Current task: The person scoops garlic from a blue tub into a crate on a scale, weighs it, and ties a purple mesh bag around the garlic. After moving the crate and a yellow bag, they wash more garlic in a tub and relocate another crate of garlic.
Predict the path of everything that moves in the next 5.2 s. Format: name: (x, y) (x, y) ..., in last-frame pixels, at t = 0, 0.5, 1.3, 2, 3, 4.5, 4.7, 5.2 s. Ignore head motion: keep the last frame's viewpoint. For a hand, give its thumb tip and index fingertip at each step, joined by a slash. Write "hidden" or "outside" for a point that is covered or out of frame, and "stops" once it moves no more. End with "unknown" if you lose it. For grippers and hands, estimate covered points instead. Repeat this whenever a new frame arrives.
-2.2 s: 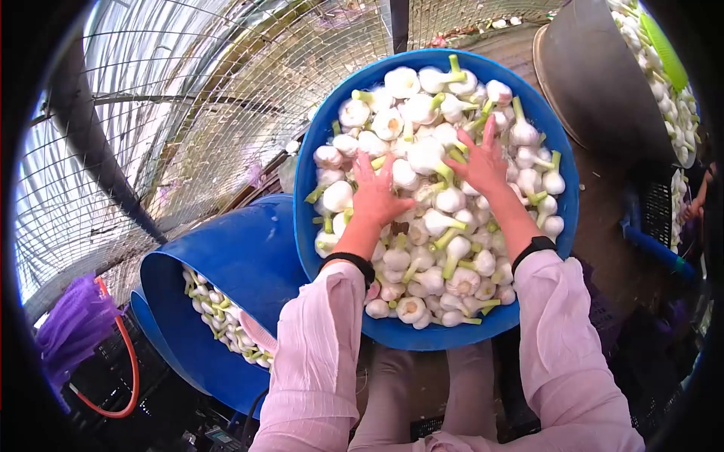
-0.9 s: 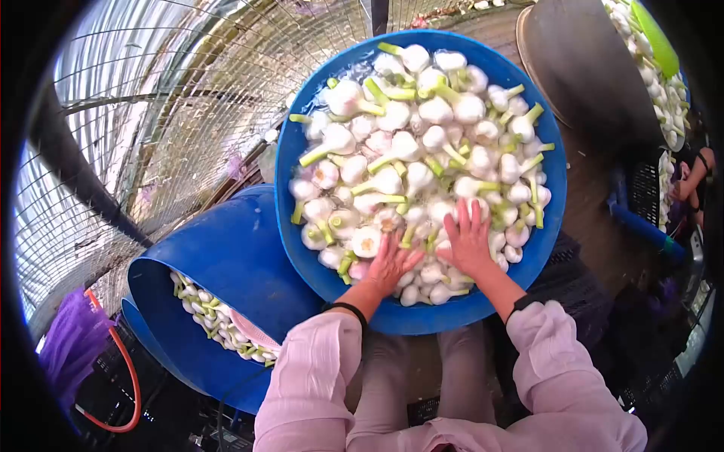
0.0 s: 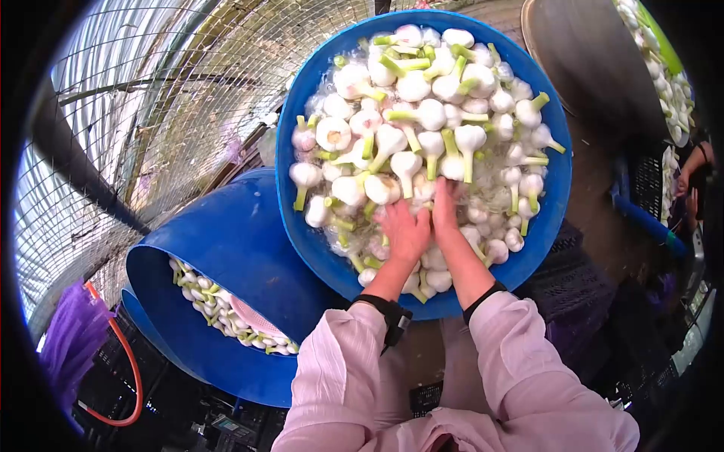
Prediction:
pile of green-stemmed garlic bulbs: (423, 158) (422, 156) (436, 162) (434, 183) stops
white garlic bulb with brown root: hidden hidden (465, 254) (490, 227) (468, 261) (467, 276) (466, 278) (430, 254)
left hand: (423, 212)/(390, 192) (394, 243)/(410, 220) (412, 240)/(398, 223) (472, 229)/(468, 219) (459, 252)/(456, 248) (452, 254)/(467, 261) (445, 259)/(460, 266) (416, 245)/(425, 244)
right hand: (429, 185)/(443, 173) (452, 239)/(437, 224) (493, 239)/(510, 229) (481, 240)/(498, 224) (500, 247)/(480, 252) (481, 280)/(483, 274) (484, 280)/(488, 276) (535, 241)/(542, 232)

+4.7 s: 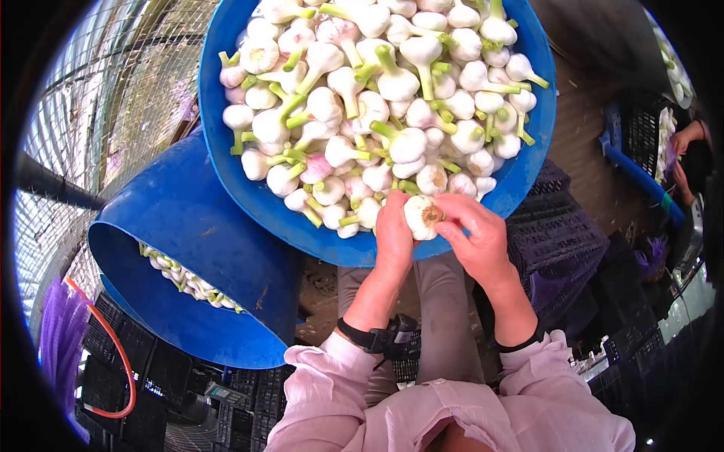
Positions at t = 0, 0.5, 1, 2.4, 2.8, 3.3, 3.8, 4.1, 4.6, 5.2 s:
pile of green-stemmed garlic bulbs: (377, 107) (377, 107) (374, 78) (369, 78) (372, 81) (375, 81) (363, 77) (376, 85) (356, 70) (353, 83)
white garlic bulb with brown root: (423, 217) (381, 188) hidden hidden hidden hidden hidden hidden hidden hidden
left hand: (395, 193)/(416, 202) (358, 178)/(372, 176) (396, 155)/(373, 127) (325, 76)/(276, 44) (361, 125)/(334, 93) (291, 146)/(296, 146) (295, 147)/(287, 146) (308, 177)/(309, 181) (309, 154)/(305, 150) (417, 180)/(405, 149)
right hand: (442, 219)/(447, 213) (513, 175)/(522, 165) (439, 133)/(467, 108) (398, 41)/(426, 11) (392, 132)/(399, 112) (441, 132)/(443, 131) (457, 126)/(457, 113) (480, 162)/(461, 165) (466, 79)/(448, 74) (419, 69)/(435, 55)

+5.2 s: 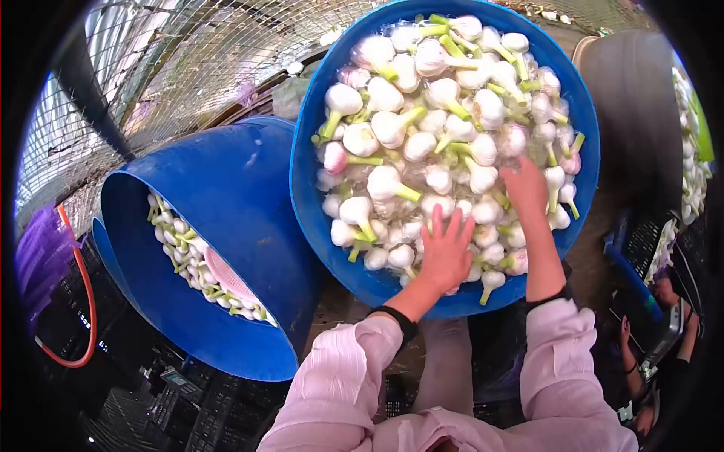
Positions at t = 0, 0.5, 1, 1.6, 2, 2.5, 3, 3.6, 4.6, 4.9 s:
pile of green-stemmed garlic bulbs: (447, 153) (439, 155) (444, 155) (449, 162) (449, 164) (463, 155) (457, 161) (448, 158) (442, 172) (415, 193)
left hand: (471, 253)/(469, 224) (386, 217)/(379, 212) (412, 197)/(389, 165) (357, 138)/(334, 130) (399, 152)/(403, 154) (411, 107)/(370, 75) (384, 161)/(380, 156) (374, 187)/(366, 168) (399, 223)/(394, 176) (398, 348)/(390, 318)
right hand: (503, 162)/(516, 152) (484, 185)/(482, 174) (452, 189)/(458, 197) (543, 195)/(560, 184) unknown

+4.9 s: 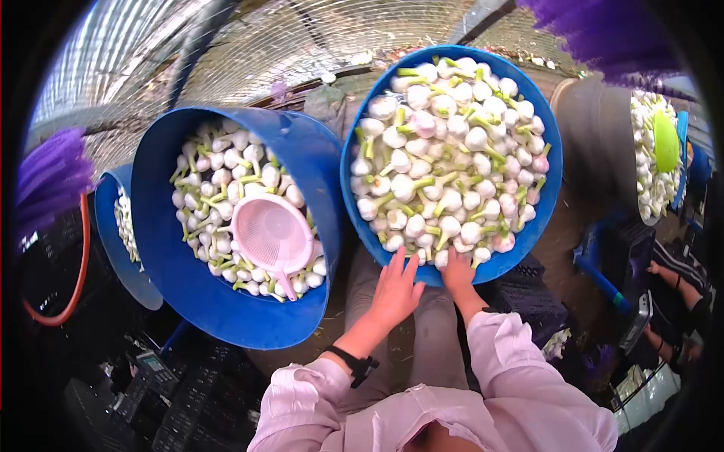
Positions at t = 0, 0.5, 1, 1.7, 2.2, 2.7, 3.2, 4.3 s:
left hand: (421, 286)/(415, 258) (338, 439)/(328, 430) outside/(385, 449) outside outside outside outside (375, 441)/(374, 435)
right hand: (440, 269)/(452, 249) (556, 225)/(533, 216) (338, 331)/(338, 321) (250, 414)/(249, 410) (266, 441)/(266, 438) (290, 441)/(289, 436) (308, 445)/(307, 441) (316, 428)/(318, 423)

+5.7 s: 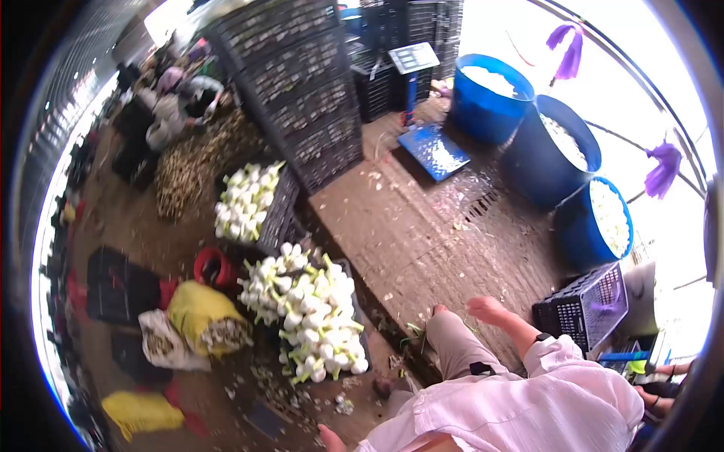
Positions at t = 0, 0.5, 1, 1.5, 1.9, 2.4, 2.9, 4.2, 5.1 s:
yellow sack of garlic scraps: (209, 319) (209, 319) (209, 319) (209, 319) (209, 319) (209, 319) (209, 319) (209, 319) (173, 312)
left hand: (322, 423)/(323, 426) (348, 313)/(350, 323) (415, 186)/(409, 197) (398, 283)/(403, 294) (375, 287)/(381, 295) (525, 325)/(529, 314) (501, 437)/(507, 430) (204, 384)/(205, 383) (162, 341)/(164, 339)
right hand: (471, 313)/(469, 311) (552, 275)/(551, 274) (565, 229)/(565, 233) (521, 162)/(521, 166) (426, 140)/(424, 144) (340, 177)/(342, 175) (365, 282)/(363, 277) (228, 337)/(232, 334) (194, 297)/(199, 294)

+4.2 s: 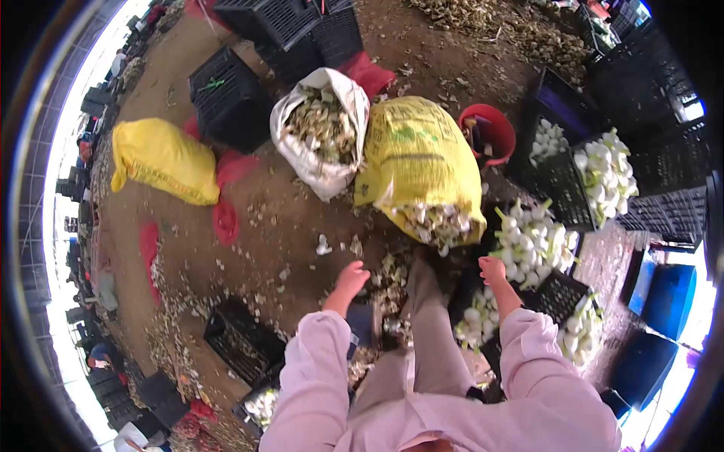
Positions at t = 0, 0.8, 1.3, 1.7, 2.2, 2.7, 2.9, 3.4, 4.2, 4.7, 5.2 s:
yellow sack of garlic scraps: (421, 169) (424, 143) (384, 96) (401, 113) (378, 108) (348, 149) (364, 147) (365, 132) (368, 133) (361, 136) (361, 136)
left hand: (366, 273)/(360, 265) (384, 165)/(389, 167) (282, 52)/(285, 55) (338, 126)/(325, 132) (272, 86)/(285, 87) (257, 116)/(264, 120) (263, 122)/(272, 128) (261, 110)/(270, 106) (356, 47)/(340, 29) (415, 114)/(406, 109) (634, 139)/(629, 136)
right hand: (480, 264)/(482, 261) (501, 177)/(508, 182) outside/(450, 6) outside/(454, 4) outside (294, 42)/(303, 50) (318, 9)/(326, 20) (294, 32)/(300, 36) (480, 238)/(482, 239) (537, 319)/(534, 319) (587, 222)/(579, 224)

